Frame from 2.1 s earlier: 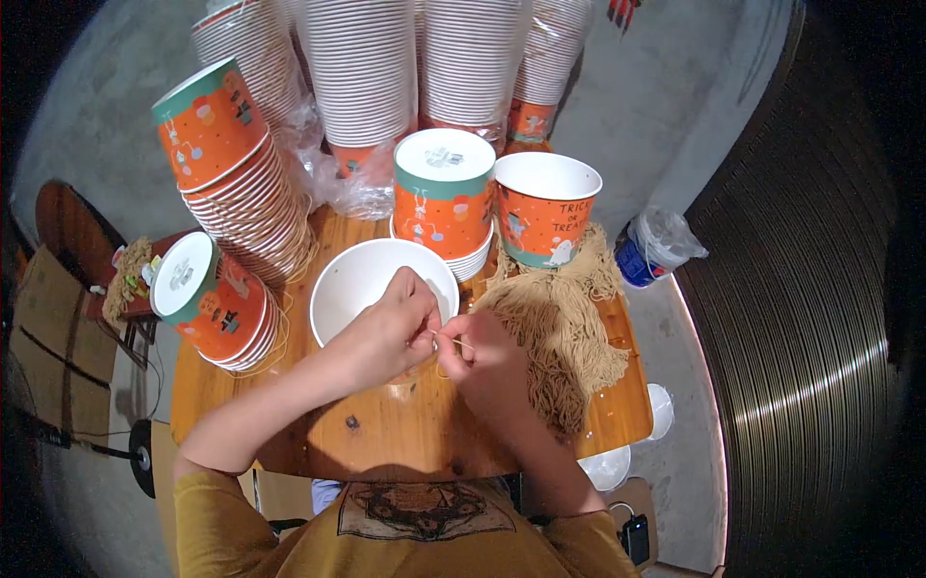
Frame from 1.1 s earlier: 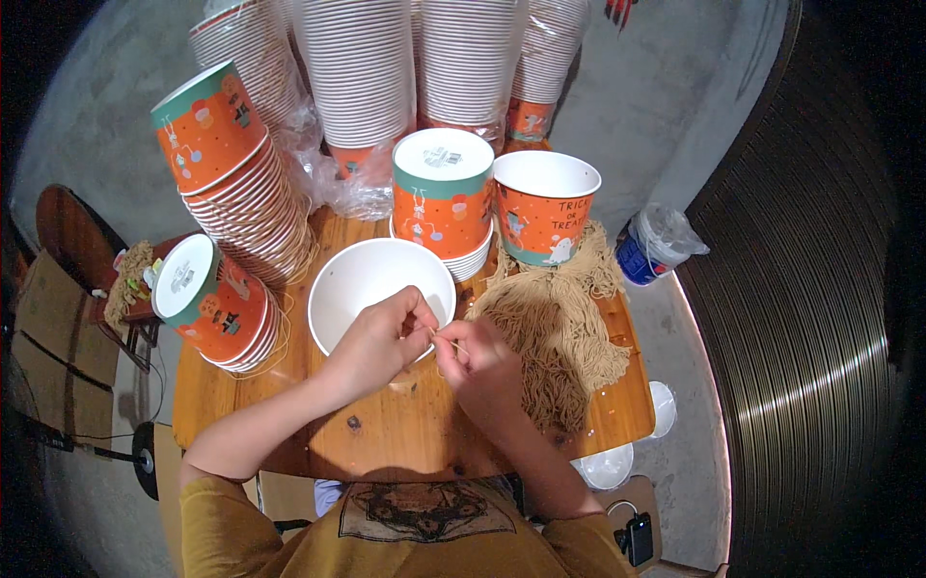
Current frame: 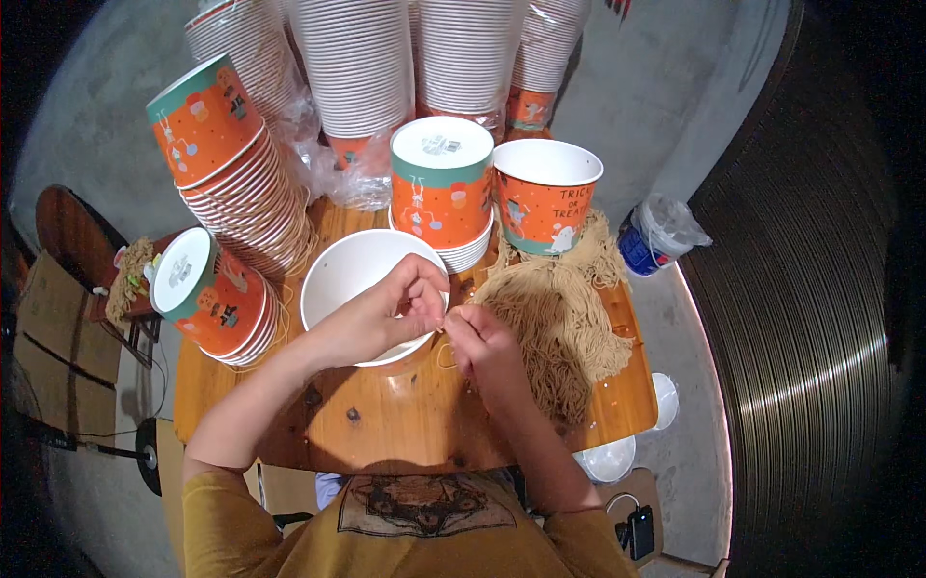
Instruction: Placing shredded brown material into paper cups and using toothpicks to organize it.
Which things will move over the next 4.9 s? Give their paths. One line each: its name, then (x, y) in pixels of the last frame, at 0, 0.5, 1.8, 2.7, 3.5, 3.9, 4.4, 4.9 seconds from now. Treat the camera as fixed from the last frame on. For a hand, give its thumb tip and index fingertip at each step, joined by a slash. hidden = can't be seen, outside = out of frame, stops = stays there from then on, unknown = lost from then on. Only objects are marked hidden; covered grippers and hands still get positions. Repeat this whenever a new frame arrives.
orange paper bucket with white interior: (375, 295) (375, 295) (375, 295) (375, 295) (389, 298) (390, 292) (397, 287) (352, 291)
piece of tan twine: (443, 324) (443, 321) (443, 331) (446, 339) (377, 315) (380, 305) (385, 279) (415, 261)
left hand: (437, 324)/(445, 294) (436, 322)/(438, 297) (421, 328)/(419, 322) (413, 337)/(400, 321) (374, 334)/(363, 331) (358, 352)/(361, 335) (347, 355)/(358, 345) (290, 286)/(301, 274)
right hand: (449, 317)/(447, 326) (445, 332)/(451, 319) (448, 340)/(451, 336) (459, 356)/(464, 347) (387, 305)/(395, 300) (394, 284)/(406, 283) (403, 273)/(407, 272) (507, 241)/(494, 241)

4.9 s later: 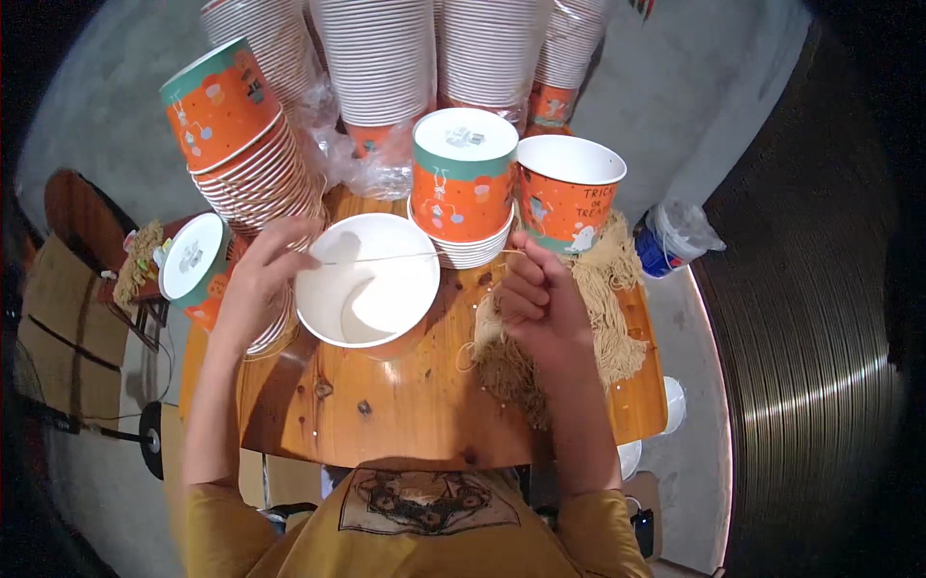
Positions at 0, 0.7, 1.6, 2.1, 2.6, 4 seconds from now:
orange paper bucket with white interior: (368, 283) (368, 279) (368, 279) (354, 279) (355, 280) (394, 288)
piece of tan twine: (434, 254) (466, 322) (453, 287) (409, 307) (408, 307) (425, 287)
left hand: (304, 277)/(315, 265) (420, 344)/(428, 341) (418, 325)/(410, 297) (380, 337)/(396, 302) (385, 338)/(399, 302) (426, 310)/(425, 289)
right hand: (529, 238)/(516, 237) (490, 267)/(489, 249) (452, 324)/(459, 318) (418, 323)/(426, 316) (415, 324)/(424, 316) (425, 293)/(427, 295)

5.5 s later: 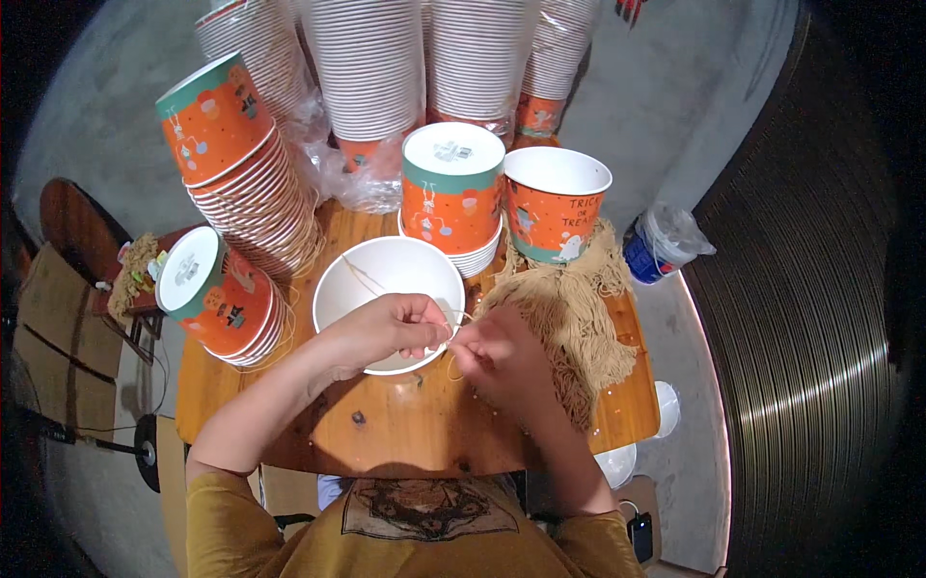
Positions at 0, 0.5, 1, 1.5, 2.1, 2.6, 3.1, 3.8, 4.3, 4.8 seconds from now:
piece of tan twine: (451, 331) (426, 342) (441, 331) (436, 324) (439, 327) (438, 329) (442, 327) stops
left hand: (445, 336)/(445, 336) (441, 331)/(449, 323) (432, 338)/(438, 314) (431, 339)/(434, 322) (433, 333)/(422, 326) (432, 333)/(421, 329) (432, 331)/(435, 304) (430, 334)/(433, 289) (433, 332)/(437, 291) (434, 333)/(439, 294)
right hand: (456, 348)/(464, 342) (439, 352)/(445, 345) (445, 339)/(454, 327) (447, 328)/(453, 325) (446, 336)/(454, 331) (446, 336)/(455, 330) (447, 335)/(455, 333) (448, 335)/(456, 333) (450, 334)/(454, 329) (459, 328)/(461, 323)

